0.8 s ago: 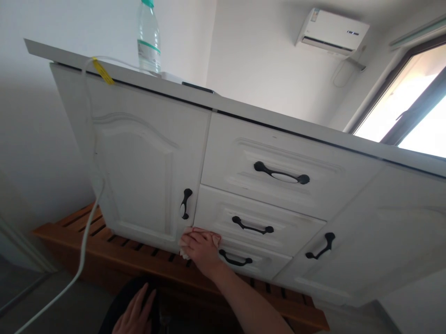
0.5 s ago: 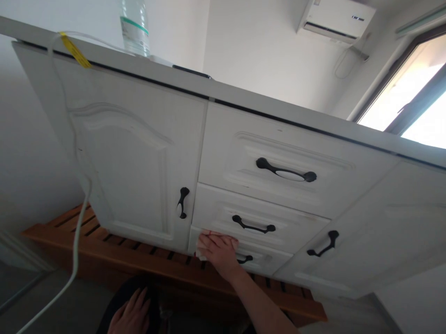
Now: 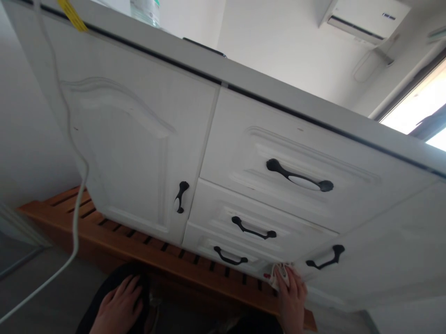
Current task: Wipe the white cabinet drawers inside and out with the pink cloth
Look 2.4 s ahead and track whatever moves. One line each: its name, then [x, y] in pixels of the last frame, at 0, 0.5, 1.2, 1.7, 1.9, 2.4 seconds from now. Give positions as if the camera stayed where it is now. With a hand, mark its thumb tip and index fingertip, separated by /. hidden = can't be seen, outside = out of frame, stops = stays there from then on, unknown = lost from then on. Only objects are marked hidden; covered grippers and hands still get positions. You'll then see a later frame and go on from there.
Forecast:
pink cloth: [282, 276] [200, 242] [239, 263] [249, 284] [222, 250] [187, 248]
right hand: [285, 287]/[276, 270] [183, 249]/[180, 245] [235, 262]/[232, 255] [254, 292]/[245, 277] [217, 252]/[216, 243] [181, 257]/[177, 248]

